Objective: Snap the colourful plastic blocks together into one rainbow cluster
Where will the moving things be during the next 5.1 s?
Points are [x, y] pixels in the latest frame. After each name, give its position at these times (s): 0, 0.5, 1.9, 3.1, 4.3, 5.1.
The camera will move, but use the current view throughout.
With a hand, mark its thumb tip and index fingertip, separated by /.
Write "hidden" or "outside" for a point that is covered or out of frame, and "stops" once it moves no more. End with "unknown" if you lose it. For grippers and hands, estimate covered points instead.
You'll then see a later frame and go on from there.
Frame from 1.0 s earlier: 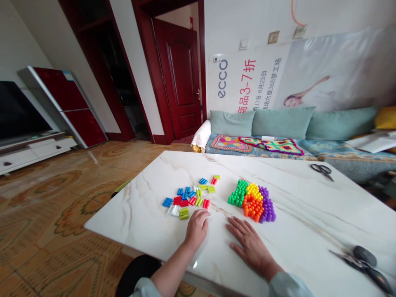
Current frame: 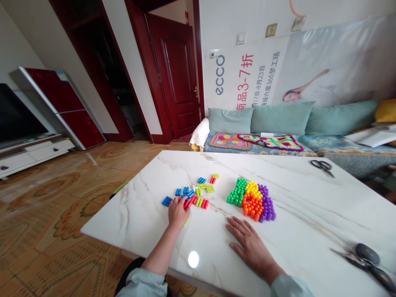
red plastic block: [205, 204] [205, 204] [205, 204] [205, 204] [229, 207] [230, 202]
red plastic block: [175, 201] [175, 201] [175, 201] [206, 210] [224, 204] [225, 202]
left hand: [187, 207]/[187, 198] [189, 206]/[192, 200] [212, 209]/[215, 206] [210, 214]/[209, 206] [222, 208]/[226, 202] [225, 207]/[224, 198]

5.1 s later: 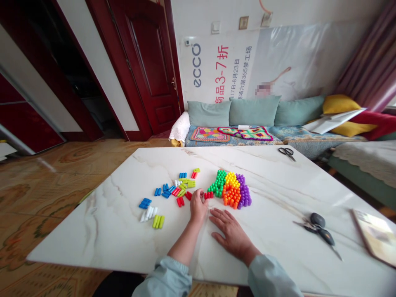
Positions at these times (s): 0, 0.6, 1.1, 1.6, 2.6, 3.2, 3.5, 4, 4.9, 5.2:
red plastic block: [189, 196] [189, 196] [189, 196] [189, 196] hidden hidden hidden [208, 202] [208, 198] [210, 196]
red plastic block: [181, 201] [181, 201] [179, 203] [176, 200] [167, 207] stops
left hand: [206, 200]/[205, 191] [187, 200]/[181, 187] [181, 202]/[180, 194] [178, 201]/[176, 195] [192, 208]/[195, 205] [192, 208]/[192, 205] [189, 205]/[193, 203] [208, 205]/[209, 202] [208, 205]/[211, 201] [205, 207]/[214, 199]

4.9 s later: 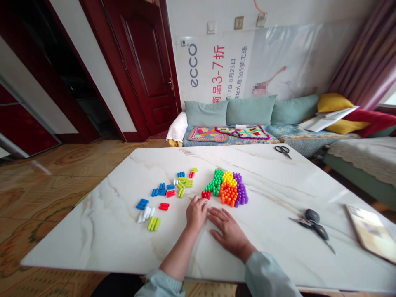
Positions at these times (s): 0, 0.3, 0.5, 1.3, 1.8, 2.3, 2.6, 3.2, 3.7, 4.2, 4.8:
wide lime green block: [154, 224] [154, 224] [154, 224] [155, 217] [157, 209] stops
lime green block: [194, 170] [194, 170] [194, 170] [194, 170] [194, 170] [194, 170] [194, 170] [201, 173] [193, 187] stops
lime green block: hidden hidden hidden hidden hidden [191, 197] [189, 209] stops
white plastic block: [146, 214] [146, 214] [146, 214] [152, 208] [156, 200] stops
left hand: [205, 204]/[209, 200] [203, 205]/[211, 198] [204, 206]/[211, 198] [156, 215]/[156, 205] [190, 192]/[188, 179] [193, 198]/[193, 194] [195, 179]/[195, 171] [197, 177]/[204, 173] [190, 203]/[193, 196] [185, 229]/[178, 209] [186, 228]/[178, 208]

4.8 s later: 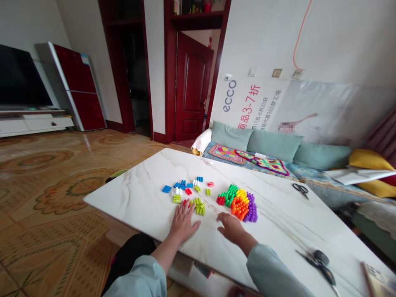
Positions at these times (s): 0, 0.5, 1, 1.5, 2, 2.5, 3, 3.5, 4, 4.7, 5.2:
lime green block: [208, 192] [212, 185] [216, 178] [230, 198] [223, 205] stops
lime green block: [200, 210] [200, 210] [200, 210] [200, 210] [200, 210] [200, 210] [200, 210] [200, 214] [210, 206] [217, 203] hidden
right hand: [220, 227]/[216, 221] [209, 189]/[207, 188] [215, 177]/[215, 177] [229, 201]/[228, 200] [228, 204]/[225, 205] [221, 203]/[222, 205] [204, 208]/[201, 205] [202, 216]/[199, 208] [212, 204]/[212, 205] [222, 203]/[222, 202] [209, 203]/[207, 203]

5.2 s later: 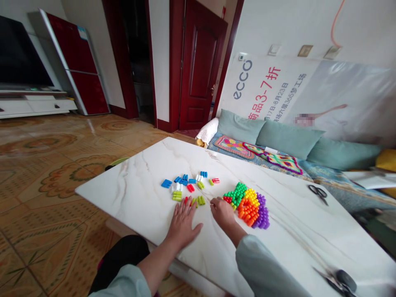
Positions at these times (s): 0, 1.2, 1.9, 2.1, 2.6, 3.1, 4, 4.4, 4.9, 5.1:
red plastic block: [188, 200] [188, 200] [188, 200] [188, 200] [188, 200] [188, 200] [188, 200] [188, 200] [197, 208] [196, 212]
lime green block: [200, 185] [233, 215] [230, 214] [230, 207] stops
lime green block: [201, 200] [201, 200] [201, 200] [201, 200] [201, 200] [212, 211] [220, 207] [220, 203] stops
lime green block: [194, 201] [194, 201] [194, 201] [194, 201] [194, 201] [194, 201] [194, 201] [194, 201] [201, 208] [204, 211]
right hand: [213, 204]/[211, 204] [238, 217]/[236, 215] [231, 219]/[229, 216] [232, 219]/[229, 215] [203, 212]/[197, 199] [217, 215]/[213, 207] [220, 207]/[219, 206] [220, 216]/[216, 213] [199, 215]/[195, 200] [206, 214]/[201, 207]

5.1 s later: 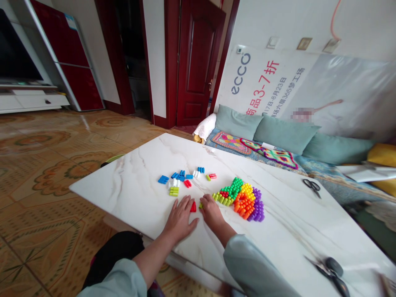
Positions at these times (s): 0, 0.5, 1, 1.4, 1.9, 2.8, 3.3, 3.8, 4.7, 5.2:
red plastic block: [193, 207] [193, 207] [193, 207] [193, 207] [193, 207] [193, 207] [193, 204] [200, 193] stops
wide lime green block: [174, 191] [174, 191] [174, 191] [174, 191] [174, 191] [174, 191] [185, 200] [194, 206] [227, 209] [227, 205]
lime green block: [201, 205] [217, 209] [218, 214] [218, 207] [219, 204] stops
left hand: [196, 218]/[195, 200] [195, 218]/[195, 201] [195, 217]/[195, 201] [195, 217]/[195, 201] [195, 218]/[195, 202] [195, 214]/[193, 194] [191, 207]/[186, 201] [193, 212]/[193, 210] [192, 213]/[197, 207] [191, 213]/[197, 206]
right hand: [203, 209]/[198, 202] [218, 208]/[216, 206] [223, 217]/[219, 213] [221, 211]/[218, 209] [222, 207]/[222, 203] [216, 221]/[214, 213] [216, 223]/[213, 214] [205, 219]/[198, 205] [229, 211]/[229, 210] [232, 208]/[230, 207]

